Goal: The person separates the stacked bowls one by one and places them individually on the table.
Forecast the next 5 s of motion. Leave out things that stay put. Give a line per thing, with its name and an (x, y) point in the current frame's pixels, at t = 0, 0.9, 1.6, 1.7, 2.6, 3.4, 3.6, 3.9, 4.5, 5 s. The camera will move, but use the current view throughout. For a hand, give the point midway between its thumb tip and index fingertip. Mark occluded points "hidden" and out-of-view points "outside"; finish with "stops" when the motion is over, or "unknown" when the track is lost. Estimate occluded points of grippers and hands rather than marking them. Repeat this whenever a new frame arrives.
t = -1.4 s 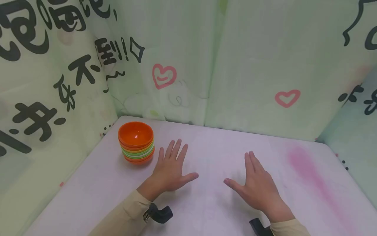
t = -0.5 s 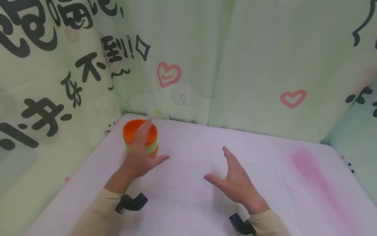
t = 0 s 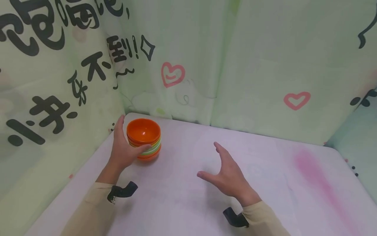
orange bowl: (144, 132) (144, 132) (154, 133) (154, 133) (154, 132) (153, 132) (153, 132) (154, 131) (164, 121) (184, 118)
orange bowl: (144, 143) (145, 143) (154, 145) (154, 145) hidden hidden hidden hidden (152, 137) (155, 134)
stack of colorful bowls: (146, 152) (147, 152) (156, 153) stops
left hand: (144, 128) (149, 134) (160, 135) stops
right hand: (211, 156) (192, 143) (180, 134) (176, 132) (163, 132) (161, 132) (162, 132) (162, 131) (174, 120) (192, 119)

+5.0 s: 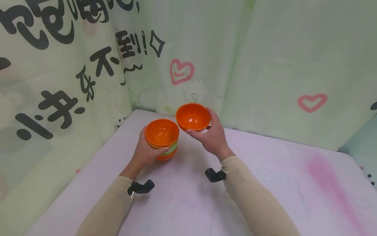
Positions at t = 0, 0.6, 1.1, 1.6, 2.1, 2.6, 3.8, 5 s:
orange bowl: (193, 117) (214, 122) (220, 129) stops
orange bowl: (162, 133) (161, 133) (162, 133) (162, 133) (162, 133) (161, 133) (162, 132) (228, 134)
right hand: (200, 118) (219, 122) (226, 128) (224, 130) (227, 128) (212, 121) (171, 131) (236, 133)

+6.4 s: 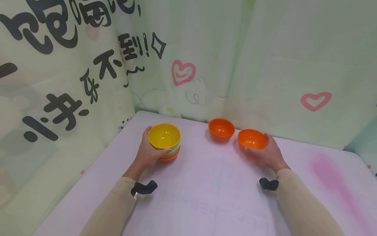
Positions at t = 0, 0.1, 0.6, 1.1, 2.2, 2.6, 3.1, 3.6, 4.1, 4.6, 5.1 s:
right hand: (259, 140) (259, 139) (259, 138) (258, 136) (258, 134) (261, 125) (228, 122) (189, 132) (178, 136) (174, 136) (175, 134)

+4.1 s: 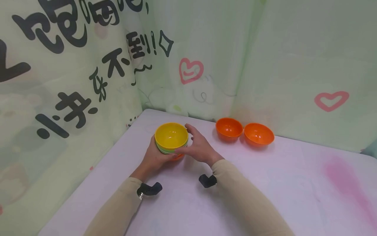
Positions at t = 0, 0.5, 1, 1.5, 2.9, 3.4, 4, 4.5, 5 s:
yellow bowl: (171, 136) (171, 136) (172, 134) (181, 125) (222, 142) (224, 147) stops
green bowl: (170, 151) (166, 150) (167, 149) (170, 141) (172, 138) stops
right hand: (185, 136) (181, 135) (182, 133) (191, 125) (231, 142) (232, 146) stops

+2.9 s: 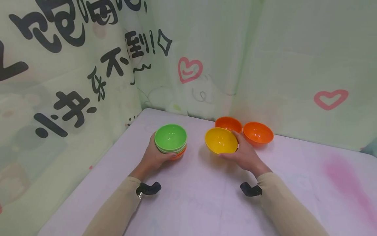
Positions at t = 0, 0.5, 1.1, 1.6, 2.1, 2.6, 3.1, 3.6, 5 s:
right hand: (230, 141) (231, 146) (230, 147) (229, 147) (228, 147) (230, 143) (199, 138) (181, 135) (178, 135)

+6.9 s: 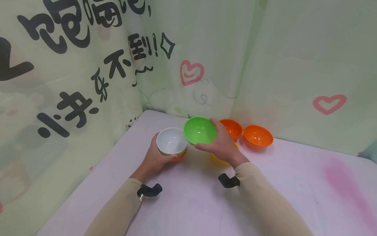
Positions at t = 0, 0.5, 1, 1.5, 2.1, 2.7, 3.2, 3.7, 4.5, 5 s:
green bowl: (200, 131) (226, 135) (250, 141) (257, 150) (256, 156) stops
right hand: (207, 131) (233, 135) (254, 140) (263, 150) (262, 155) (261, 157) (261, 157) (263, 153) (214, 136) (190, 137)

